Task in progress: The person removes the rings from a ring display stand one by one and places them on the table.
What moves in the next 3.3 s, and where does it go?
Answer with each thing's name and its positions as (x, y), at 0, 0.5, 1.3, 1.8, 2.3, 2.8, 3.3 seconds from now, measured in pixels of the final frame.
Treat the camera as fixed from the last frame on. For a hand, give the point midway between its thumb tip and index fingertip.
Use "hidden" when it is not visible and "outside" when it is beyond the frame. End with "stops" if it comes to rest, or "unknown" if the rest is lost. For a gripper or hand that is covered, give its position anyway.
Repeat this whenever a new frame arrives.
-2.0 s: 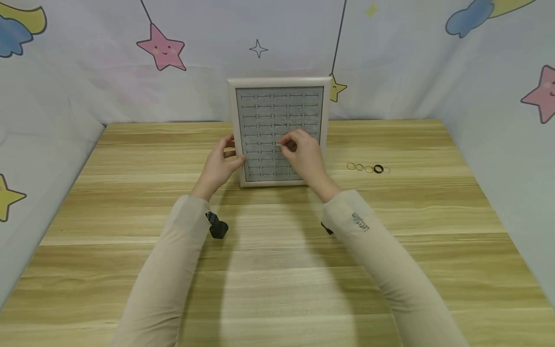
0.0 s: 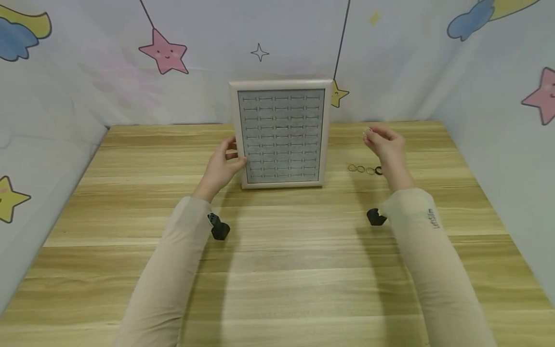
thin silver ring: (367, 132) (389, 149) (396, 170) stops
right hand: (359, 131) (380, 148) (389, 168) (390, 171) (390, 171) (397, 167) unknown

